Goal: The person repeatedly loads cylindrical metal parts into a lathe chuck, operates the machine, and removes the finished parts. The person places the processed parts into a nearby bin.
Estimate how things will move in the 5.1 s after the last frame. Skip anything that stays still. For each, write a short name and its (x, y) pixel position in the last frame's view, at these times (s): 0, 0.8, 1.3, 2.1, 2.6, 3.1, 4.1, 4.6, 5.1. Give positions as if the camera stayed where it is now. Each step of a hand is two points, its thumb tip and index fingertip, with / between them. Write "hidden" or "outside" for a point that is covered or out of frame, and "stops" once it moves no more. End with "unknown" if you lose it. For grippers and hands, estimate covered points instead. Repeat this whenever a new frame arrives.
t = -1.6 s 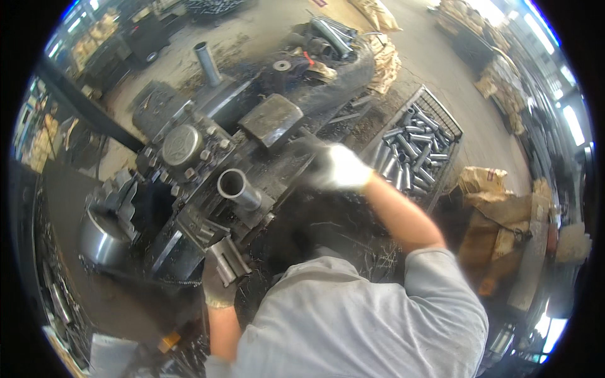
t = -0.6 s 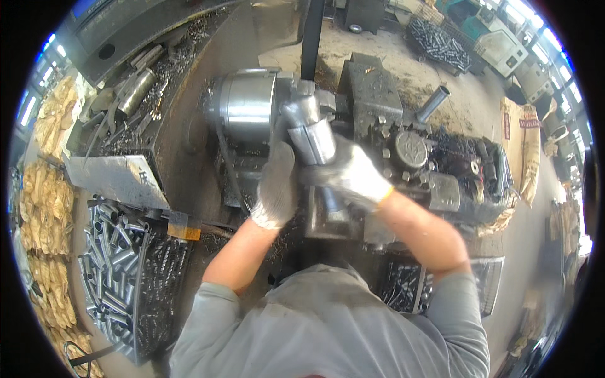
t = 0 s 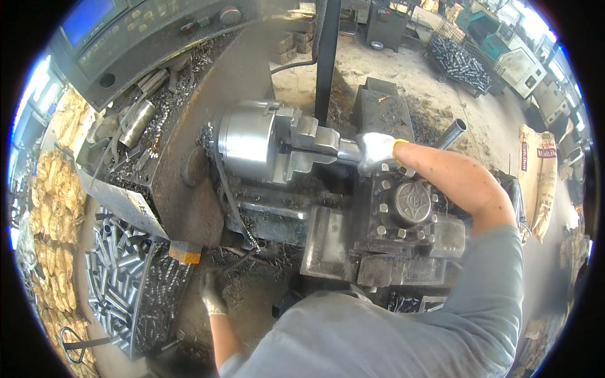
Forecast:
left hand: (208, 272)/(211, 269) (175, 262)/(173, 261) (206, 59)/(187, 26) outside outside outside (363, 373)/(370, 367) outside outside
right hand: (363, 172)/(362, 153) (408, 154)/(406, 132) (431, 265)/(434, 251) outside unknown

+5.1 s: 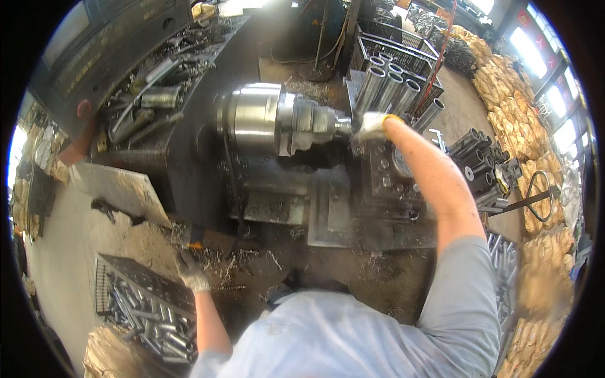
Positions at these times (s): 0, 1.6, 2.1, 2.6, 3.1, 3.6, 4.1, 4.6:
steel tube: (343, 126) (377, 112) (330, 229) (345, 244) (399, 236) (400, 231) stops
steel tube: (405, 99) (405, 99) (405, 99) (405, 99) (405, 99) (406, 104) (288, 220) (317, 207)
split metal sleeve half: hidden hidden (325, 234) (294, 242) (204, 247) (301, 230) (279, 225) (308, 203)
split metal sleeve half: hidden (383, 114) (336, 233) (341, 221) (341, 221) (341, 221) (336, 226) (323, 199)
left hand: (181, 251)/(182, 248) (281, 123)/(269, 94) (333, 219)/(325, 211) (284, 219)/(305, 226) (171, 260)/(183, 221) (291, 222)/(298, 200) (282, 192)/(294, 197) (278, 186)/(315, 174)
right hand: (354, 143)/(362, 131) (395, 125)/(402, 113) (332, 244)/(326, 248) (344, 274)/(343, 255) (418, 248)/(421, 240) (407, 96)/(412, 93) (329, 229)/(339, 208) (302, 226)/(310, 206)

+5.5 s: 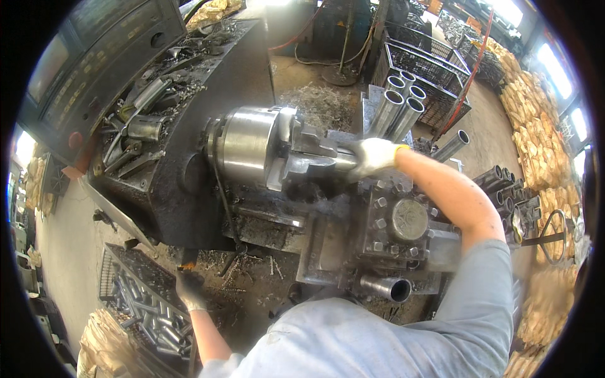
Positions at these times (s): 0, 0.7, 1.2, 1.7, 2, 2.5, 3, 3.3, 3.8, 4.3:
steel tube: (386, 287) (386, 287) (386, 287) (385, 286) (312, 343) outside outside stops
left hand: (174, 271)/(187, 274) (153, 258)/(133, 254) (118, 109)/(102, 93) (283, 342)/(277, 337) (269, 368)/(260, 361) outside outside outside outside unknown
right hand: (352, 178)/(347, 153) (447, 210)/(452, 193) (431, 304)/(439, 290) (383, 285)/(393, 261) (308, 327)/(312, 318) outside outside unknown

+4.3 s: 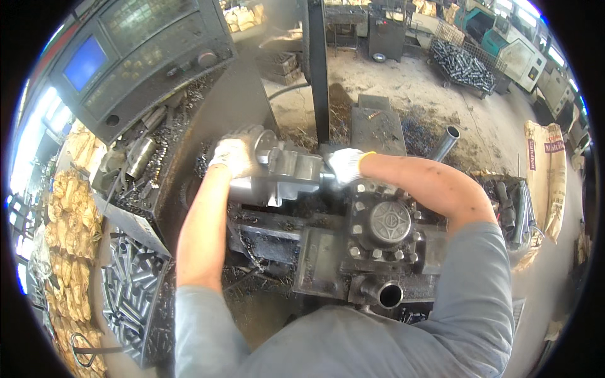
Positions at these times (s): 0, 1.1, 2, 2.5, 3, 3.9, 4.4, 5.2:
steel tube: (327, 172) (303, 283) hidden hidden hidden hidden hidden hidden
steel tube: (383, 293) (383, 293) (383, 293) (270, 283) (276, 204) (333, 163) (307, 176) hidden
split metal sleeve half: hidden (311, 276) (304, 293) (292, 258) (276, 210) hidden hidden hidden
split metal sleeve half: hidden (326, 271) (324, 264) (324, 264) (294, 205) hidden hidden hidden
left hand: (267, 172)/(266, 133) (320, 261)/(327, 260) (299, 268)/(317, 276) (270, 250)/(290, 257) (250, 216)/(277, 190) (188, 275)/(196, 273) (178, 264)/(164, 258) (265, 291)/(261, 286)
right hand: (339, 189)/(340, 173) (326, 287)/(318, 285) (402, 307)/(419, 289) (330, 272)/(338, 262) (276, 239)/(296, 200) (342, 179)/(336, 161) (369, 227)/(361, 207) (307, 298)/(300, 291)

